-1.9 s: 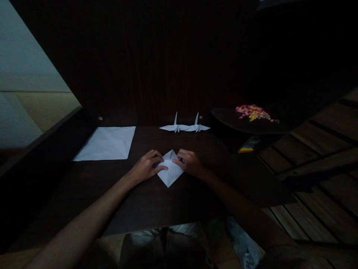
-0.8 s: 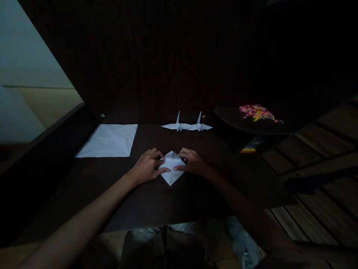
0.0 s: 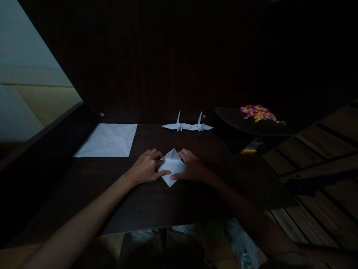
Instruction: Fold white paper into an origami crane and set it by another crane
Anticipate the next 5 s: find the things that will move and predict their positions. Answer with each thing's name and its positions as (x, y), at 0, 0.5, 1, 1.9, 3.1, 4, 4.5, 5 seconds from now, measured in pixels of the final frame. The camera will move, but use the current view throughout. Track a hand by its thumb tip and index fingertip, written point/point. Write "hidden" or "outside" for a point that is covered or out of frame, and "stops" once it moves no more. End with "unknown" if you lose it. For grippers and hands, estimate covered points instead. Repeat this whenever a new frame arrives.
partly folded white origami paper: (172, 167) (171, 162) (172, 161) (171, 160) (170, 158) (168, 165) stops
left hand: (168, 172)/(165, 163) (169, 167)/(163, 161) (170, 165)/(163, 162) (167, 164)/(167, 161) (161, 160)/(162, 149) (165, 162)/(161, 165) (163, 161)/(161, 167) unknown
right hand: (172, 179)/(175, 160) (170, 174)/(174, 153) (171, 178)/(174, 151) (176, 166)/(173, 167) (175, 169)/(171, 166) (173, 170)/(170, 166) (173, 172)/(168, 168) (174, 174)/(167, 163)

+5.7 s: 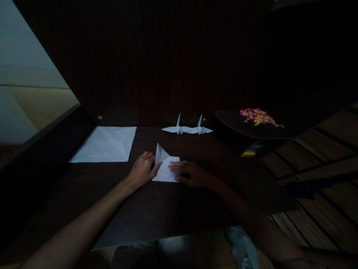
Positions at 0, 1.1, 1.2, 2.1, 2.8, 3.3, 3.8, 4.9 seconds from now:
partly folded white origami paper: (165, 167) (164, 167) (165, 167) (165, 164) (170, 177) (174, 186) (172, 183) (169, 189)
left hand: (162, 163)/(157, 168) (162, 168)/(157, 161) (163, 168)/(157, 162) (164, 167)/(159, 159) (168, 172)/(167, 166) (170, 169)/(170, 173) (168, 167)/(170, 169) (169, 168)/(170, 169)
right hand: (177, 180)/(169, 169) (176, 186)/(171, 186) (176, 186)/(171, 186) (171, 191)/(163, 186) (176, 166)/(175, 168) (176, 168)/(177, 173) (176, 169)/(176, 172) (174, 174)/(175, 175)

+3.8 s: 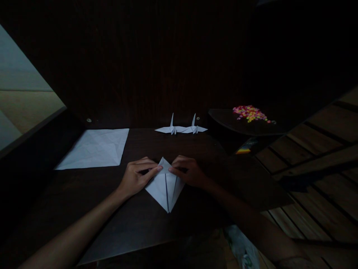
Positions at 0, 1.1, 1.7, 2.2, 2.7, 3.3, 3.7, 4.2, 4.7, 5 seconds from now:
partly folded white origami paper: (166, 185) (162, 192) (164, 184) (164, 178) (165, 178) (165, 178) (165, 177) (164, 178) (163, 174) (163, 173)
left hand: (161, 169)/(163, 170) (161, 170)/(163, 171) (161, 171)/(161, 175) (159, 173)/(161, 168) (167, 194)/(166, 163) (159, 188)/(166, 162) (157, 184)/(164, 167) (156, 169)/(159, 166) (158, 177)/(163, 163) (160, 188)/(164, 161)
right hand: (170, 171)/(170, 174) (168, 176)/(169, 177) (174, 174)/(169, 175) (171, 172)/(168, 169) (172, 176)/(170, 169) (173, 183)/(170, 168) (173, 182)/(170, 169) (173, 169)/(169, 166) (172, 169)/(169, 168) (167, 182)/(165, 167)

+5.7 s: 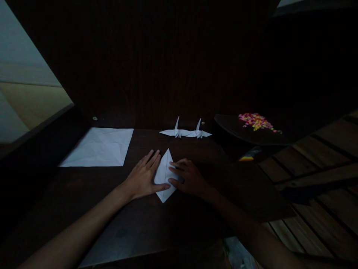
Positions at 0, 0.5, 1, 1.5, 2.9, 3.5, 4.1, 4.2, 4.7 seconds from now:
left hand: (167, 187)/(162, 156) (164, 185)/(162, 163) (160, 174)/(164, 166) (160, 170)/(162, 167) (161, 173)/(163, 173) (163, 173)/(164, 173) (165, 174)/(164, 176) (165, 174)/(164, 176) (167, 175)/(167, 172)
right hand: (170, 182)/(168, 171) (173, 176)/(170, 170) (171, 178)/(169, 165) (172, 171)/(168, 163) (173, 171)/(167, 168) (177, 166)/(173, 164) (178, 166)/(174, 166) (178, 166)/(175, 166) (176, 171)/(173, 165)

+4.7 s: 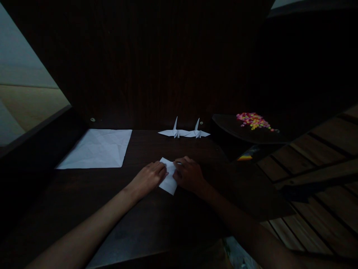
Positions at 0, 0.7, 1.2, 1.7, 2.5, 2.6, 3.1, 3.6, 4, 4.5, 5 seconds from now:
partly folded white origami paper: (169, 176) (172, 176) (172, 176) (171, 176) (171, 176) (171, 176) (172, 175) (173, 173) (176, 167) (178, 169) (178, 170)
left hand: (167, 175)/(166, 172) (164, 184)/(170, 175) (162, 187)/(170, 175) (162, 190)/(171, 176) (162, 191)/(170, 176) (162, 191)/(171, 176) (164, 187)/(172, 179) (165, 181)/(169, 169) (165, 179)/(168, 174) (166, 175)/(167, 173) (163, 171)/(164, 173)
right hand: (175, 171)/(173, 165) (172, 172)/(167, 164) (172, 180)/(166, 165) (170, 189)/(166, 164) (170, 192)/(166, 163) (169, 192)/(166, 163) (170, 191)/(167, 162) (169, 185)/(168, 162) (171, 176)/(168, 167) (172, 171)/(168, 171) (174, 170)/(169, 166)

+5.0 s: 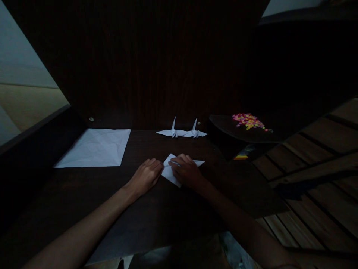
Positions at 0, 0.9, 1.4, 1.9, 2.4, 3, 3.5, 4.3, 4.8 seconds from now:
left hand: (161, 169)/(162, 172) (162, 171)/(163, 174) (162, 171)/(163, 173) (162, 171)/(163, 173) (162, 171)/(163, 173) (159, 178)/(166, 177) (164, 175)/(170, 170) (161, 179)/(171, 170) (166, 180)/(168, 174)
right hand: (172, 168)/(167, 165) (173, 167)/(168, 166) (173, 168)/(169, 166) (172, 168)/(169, 167) (174, 170)/(169, 167) (171, 176)/(167, 169) (171, 176)/(165, 168) (171, 177)/(166, 169) (178, 164)/(175, 156)

